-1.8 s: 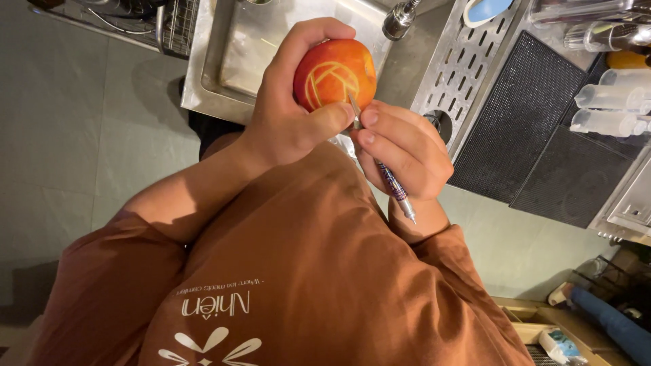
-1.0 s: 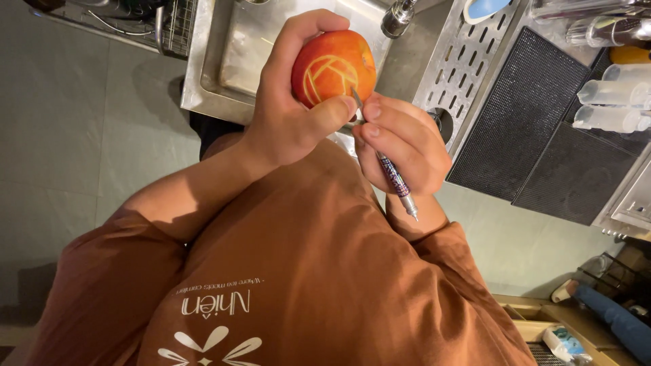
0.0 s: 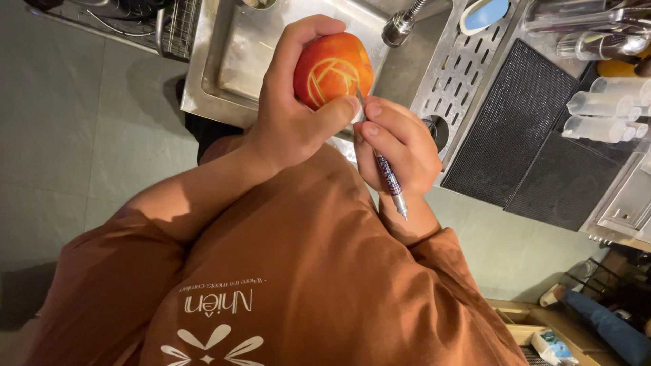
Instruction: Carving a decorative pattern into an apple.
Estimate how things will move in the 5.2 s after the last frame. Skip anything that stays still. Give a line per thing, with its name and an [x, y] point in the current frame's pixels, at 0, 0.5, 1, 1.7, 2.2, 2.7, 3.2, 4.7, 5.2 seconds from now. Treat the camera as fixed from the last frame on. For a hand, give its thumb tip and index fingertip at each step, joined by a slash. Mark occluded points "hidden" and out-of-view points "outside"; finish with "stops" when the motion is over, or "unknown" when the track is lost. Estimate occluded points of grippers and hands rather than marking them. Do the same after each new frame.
red-yellow carved apple: [334, 70] [332, 68] [344, 51] [364, 82] [357, 78] [353, 73] [345, 73] [343, 67] [341, 66]
carving knife with iridescent handle: [381, 158] [383, 158] [441, 132] [436, 139] [401, 164] [394, 160] [389, 159] [381, 156] [380, 156]
left hand: [347, 100]/[335, 40] [352, 96]/[329, 38] [333, 63]/[335, 12] [354, 100]/[349, 42] [353, 99]/[355, 36] [353, 107]/[346, 33] [347, 102]/[343, 39] [344, 99]/[335, 36] [343, 98]/[332, 32]
right hand: [356, 117]/[369, 125] [358, 123]/[374, 126] [422, 118]/[436, 104] [415, 117]/[428, 105] [380, 131]/[402, 131] [363, 126]/[385, 129] [356, 127]/[375, 127] [352, 119]/[365, 121] [350, 119]/[366, 124]

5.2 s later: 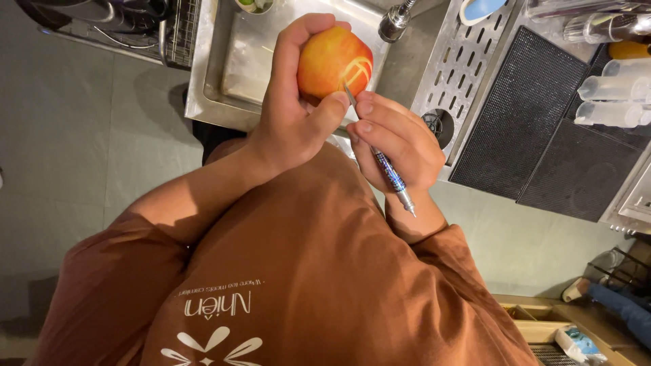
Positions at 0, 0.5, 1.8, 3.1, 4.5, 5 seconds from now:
red-yellow carved apple: [335, 64] [334, 64] [335, 67] [362, 83] [344, 87] [344, 86]
carving knife with iridescent handle: [378, 153] [377, 152] [438, 106] [420, 168] [387, 168] [387, 169]
left hand: [339, 96]/[323, 31] [338, 95]/[321, 33] [312, 71]/[324, 16] [345, 99]/[343, 20] [350, 115]/[344, 67] [349, 112]/[340, 66]
right hand: [347, 117]/[362, 121] [346, 115]/[361, 120] [414, 83]/[421, 76] [384, 140]/[408, 133] [362, 134]/[367, 133] [354, 133]/[370, 135]

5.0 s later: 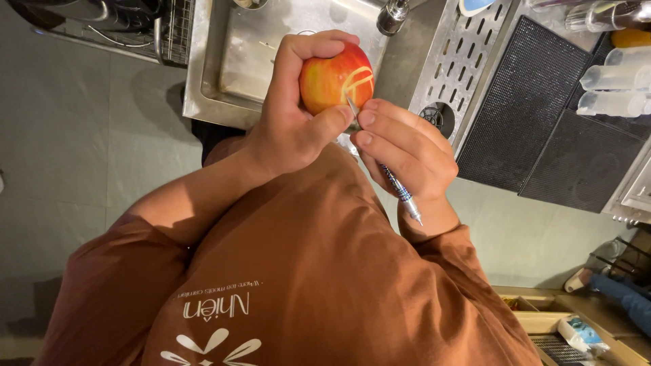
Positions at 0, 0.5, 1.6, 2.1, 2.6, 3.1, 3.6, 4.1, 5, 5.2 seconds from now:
red-yellow carved apple: [337, 80] [336, 79] [334, 79] [334, 70] [358, 74] [356, 72] [354, 83] [351, 79] [346, 75] [346, 77]
carving knife with iridescent handle: [382, 164] [383, 167] [382, 163] [437, 116] [421, 129] [434, 157] [409, 162] [402, 167] [385, 165] [386, 167]
left hand: [343, 107]/[332, 60] [342, 108]/[330, 59] [340, 108]/[326, 60] [320, 75]/[328, 22] [339, 83]/[338, 30] [364, 114]/[329, 44] [360, 118]/[343, 40] [360, 113]/[346, 36] [354, 109]/[340, 42] [353, 109]/[338, 43]
right hand: [348, 128]/[363, 130] [348, 130]/[366, 131] [348, 130]/[366, 136] [413, 98]/[426, 91] [404, 93]/[414, 86] [417, 128]/[428, 118] [387, 126]/[406, 122] [364, 139]/[387, 139] [357, 131]/[373, 135] [355, 130]/[371, 134]

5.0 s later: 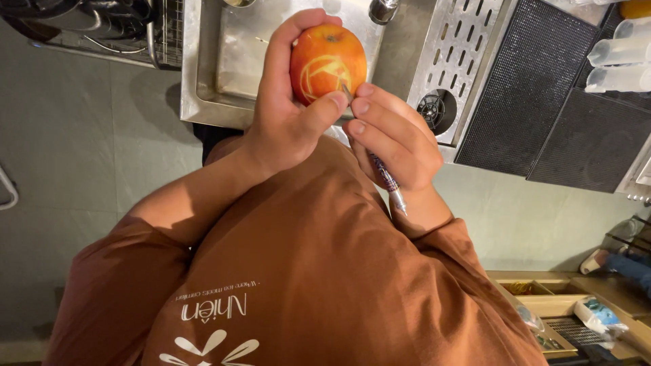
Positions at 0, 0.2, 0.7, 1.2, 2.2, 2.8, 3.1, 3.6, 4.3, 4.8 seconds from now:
red-yellow carved apple: [329, 64] [328, 67] [330, 66] [328, 65] [322, 63] [327, 73] [339, 85] [347, 110] [340, 88] [339, 85]
carving knife with iridescent handle: [373, 155] [374, 157] [376, 156] [380, 155] [388, 149] [420, 79] [454, 74] [460, 47] [463, 74] [469, 71]
left hand: [339, 99]/[319, 31] [339, 99]/[317, 31] [339, 98]/[318, 31] [338, 98]/[318, 32] [341, 96]/[305, 24] [354, 108]/[294, 10] [355, 119]/[301, 8] [352, 146]/[330, 29] [345, 123]/[333, 57] [335, 123]/[340, 51]
right hand: [343, 122]/[358, 124] [342, 121]/[357, 123] [343, 122]/[360, 124] [350, 122]/[365, 124] [355, 118]/[375, 112] [405, 45]/[412, 37] [429, 55]/[434, 44] [444, 27]/[434, 29] [455, 55]/[453, 44] [459, 46]/[459, 37]

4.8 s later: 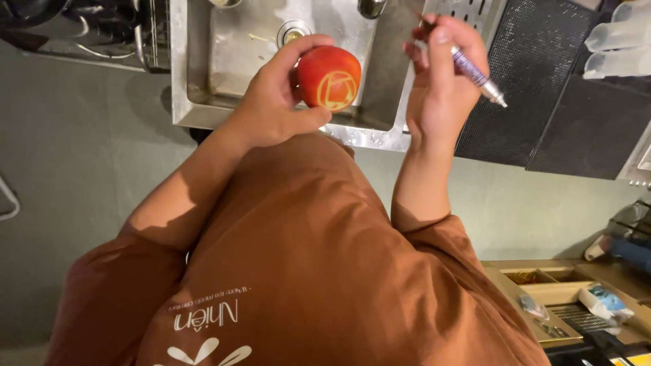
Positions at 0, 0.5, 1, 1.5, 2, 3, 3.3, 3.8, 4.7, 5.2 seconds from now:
red-yellow carved apple: [329, 78] [311, 71] [313, 82] [322, 77] [319, 80] [318, 80] [318, 78] [317, 76] stops
carving knife with iridescent handle: [458, 58] [421, 105] [379, 145] [376, 153] [366, 159] [360, 160] stops
left hand: [327, 116]/[328, 43] [281, 66]/[325, 36] [310, 110]/[311, 37] [325, 111]/[317, 26] [328, 111]/[320, 50] [328, 112]/[319, 52] [329, 112]/[315, 50] [327, 112]/[310, 48] [331, 114]/[303, 48] [332, 113]/[300, 47]
right hand: [447, 34]/[446, 25] [406, 94]/[408, 72] [347, 118]/[370, 106] [343, 121]/[363, 117] [334, 128]/[345, 122] [335, 128]/[337, 121] [333, 127]/[337, 123] [328, 120]/[337, 119] [327, 124]/[341, 124] [328, 120]/[343, 123]

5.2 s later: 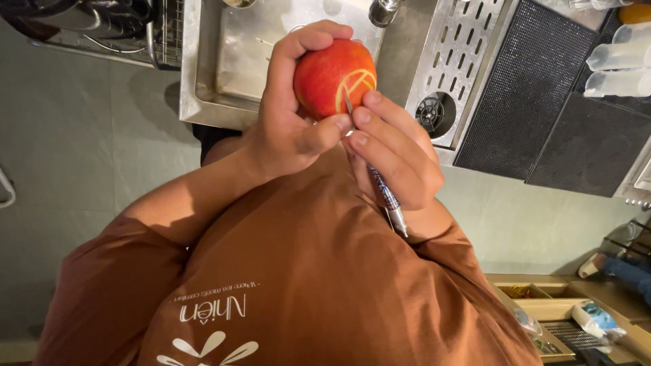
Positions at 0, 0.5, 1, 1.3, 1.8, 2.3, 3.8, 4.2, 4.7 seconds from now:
red-yellow carved apple: [335, 77] [332, 75] [333, 74] [325, 66] [318, 50] [333, 75] [329, 77] stops
carving knife with iridescent handle: [374, 168] [375, 165] [397, 173] [445, 81] [438, 79] [432, 102] [383, 161] [380, 164] [374, 161]
left hand: [348, 118]/[322, 50] [347, 116]/[321, 49] [348, 116]/[323, 50] [328, 88]/[311, 34] [281, 45]/[308, 22] [333, 95]/[323, 39] [348, 109]/[324, 43] [344, 110]/[321, 47] [342, 108]/[319, 51]
right hand: [344, 124]/[360, 129] [345, 126]/[359, 127] [361, 130]/[378, 131] [440, 73]/[449, 61] [430, 64]/[427, 59] [420, 89]/[419, 90] [345, 131]/[366, 127] [344, 126]/[356, 126] [343, 119]/[352, 121]

